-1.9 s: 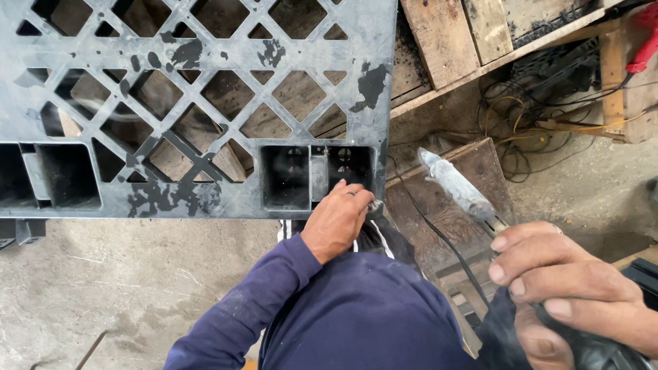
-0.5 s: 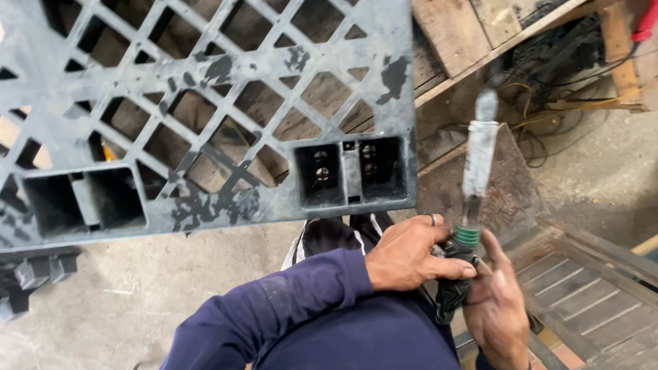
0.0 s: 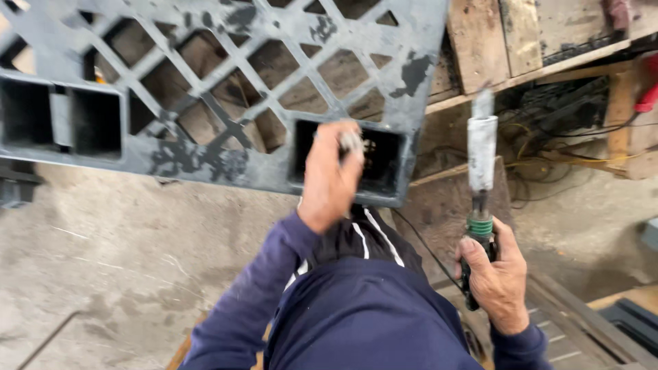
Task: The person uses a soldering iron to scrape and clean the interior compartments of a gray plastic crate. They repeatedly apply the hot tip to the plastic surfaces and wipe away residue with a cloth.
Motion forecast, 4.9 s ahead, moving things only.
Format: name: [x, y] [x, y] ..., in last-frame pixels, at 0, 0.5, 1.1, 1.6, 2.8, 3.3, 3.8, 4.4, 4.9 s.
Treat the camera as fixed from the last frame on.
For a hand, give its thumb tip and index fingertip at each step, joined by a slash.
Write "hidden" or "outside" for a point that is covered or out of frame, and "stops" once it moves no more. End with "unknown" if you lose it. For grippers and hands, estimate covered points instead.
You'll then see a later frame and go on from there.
soldering iron with green and black handle: [480, 200] [467, 227] [465, 213] [459, 217] [476, 208] [478, 206] [466, 217] [438, 236] [430, 236]
small crumpled gray-white cloth: [351, 142] [369, 96] [371, 76] [368, 76] [368, 76] [367, 79] [369, 79] [397, 165] [399, 172]
left hand: [357, 152]/[353, 130] [376, 99]/[368, 82] [377, 82]/[368, 68] [377, 82]/[368, 64] [378, 84]/[370, 69] [376, 85]/[367, 70] [376, 85]/[370, 71] [397, 171]/[399, 149] [401, 177]/[400, 160]
right hand: [467, 241]/[475, 216] [493, 272]/[493, 222] [496, 260]/[492, 206] [482, 261]/[482, 209] [498, 253]/[498, 207] [500, 249]/[497, 201] [488, 257]/[487, 213] [457, 273]/[442, 248] [452, 269]/[435, 246]

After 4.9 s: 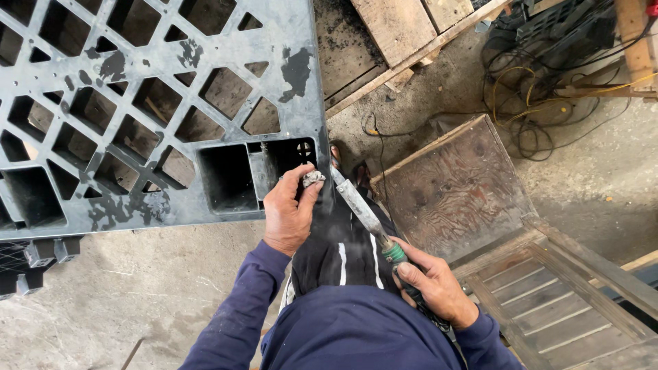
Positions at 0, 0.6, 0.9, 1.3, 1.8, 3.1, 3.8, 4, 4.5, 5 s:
soldering iron with green and black handle: [378, 234] [390, 219] [392, 223] [394, 220] [412, 198] [375, 249] [360, 277] [365, 277] [365, 242] [373, 252]
small crumpled gray-white cloth: [313, 179] [310, 177] [306, 177] [295, 173] [309, 171] hidden [263, 216] [241, 207] [233, 195] [219, 199]
left hand: [317, 184]/[310, 167] [311, 184]/[305, 165] [300, 182]/[296, 167] [290, 180]/[282, 165] [308, 187]/[307, 168] [300, 204]/[300, 187] [253, 206]/[250, 196] [227, 196]/[223, 187] [221, 189]/[217, 181] [208, 194]/[203, 186]
right hand: [402, 267]/[389, 242] [411, 260]/[409, 219] [418, 265]/[414, 217] [418, 262]/[413, 208] [428, 239]/[434, 194] [407, 278]/[381, 261] [370, 320]/[376, 281] [375, 327]/[386, 285] [379, 293]/[383, 247] [389, 298]/[394, 254]

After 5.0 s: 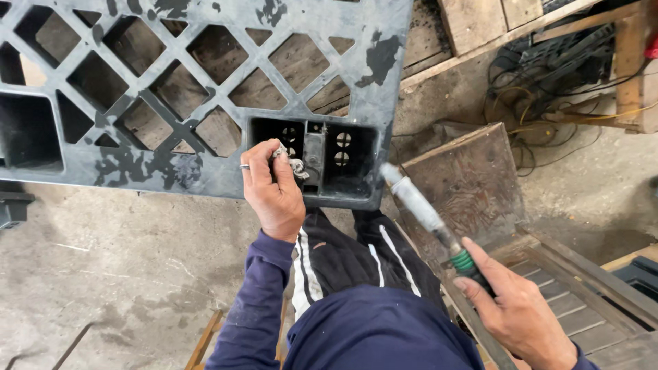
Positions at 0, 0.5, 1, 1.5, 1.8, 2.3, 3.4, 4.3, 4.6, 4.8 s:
soldering iron with green and black handle: [443, 235] [379, 247] [381, 229] [401, 223] [430, 203] [384, 198] [312, 163] [463, 106] [472, 108] [472, 104]
small crumpled gray-white cloth: [291, 161] [281, 158] [283, 155] [289, 155] [273, 185] [251, 226] hidden hidden hidden hidden
gray plastic lattice crate (pallet): [200, 98] [200, 98] [200, 98] [200, 98] [200, 98] [200, 98] [131, 43] outside outside outside
left hand: [279, 154]/[275, 144] [273, 153]/[268, 144] [277, 150]/[271, 142] [288, 151]/[282, 135] [321, 175]/[323, 158] [225, 209]/[234, 203] [201, 174]/[212, 161] outside outside outside
right hand: [461, 282]/[467, 238] [394, 294]/[400, 249] [398, 272]/[401, 226] [422, 265]/[425, 223] [427, 257]/[437, 220] [397, 252]/[399, 210] [306, 215]/[315, 193] [434, 157]/[444, 135] [446, 162]/[456, 141] [449, 154]/[458, 137]

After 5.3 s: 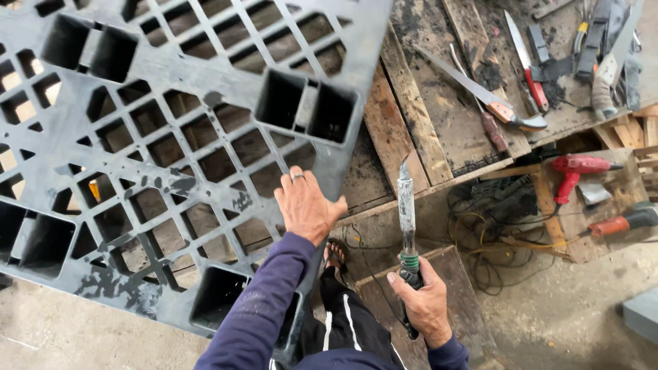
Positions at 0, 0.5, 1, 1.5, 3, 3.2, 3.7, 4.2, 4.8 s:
soldering iron with green and black handle: [408, 241] [373, 221] [326, 182] [311, 171] [195, 240] [259, 228] [340, 216] [389, 200] [368, 193]
gray plastic lattice crate (pallet): [175, 159] [166, 192] [155, 205] [188, 197] [156, 217] [166, 206] [152, 216] [183, 206] [192, 202]
left hand: [343, 199]/[308, 179] [266, 300]/[243, 270] [272, 296]/[240, 270] [312, 269]/[279, 238] [196, 299]/[173, 281] [199, 299]/[174, 281] [312, 270]/[311, 246] [353, 256]/[353, 245] [315, 296]/[312, 276]
right hand: [391, 276]/[399, 259] [363, 259]/[373, 241] [332, 216]/[337, 199] [325, 198]/[328, 176] [208, 281]/[210, 255] [257, 268]/[264, 242] [331, 248]/[335, 231] [384, 231]/[391, 210] [365, 224]/[371, 205]

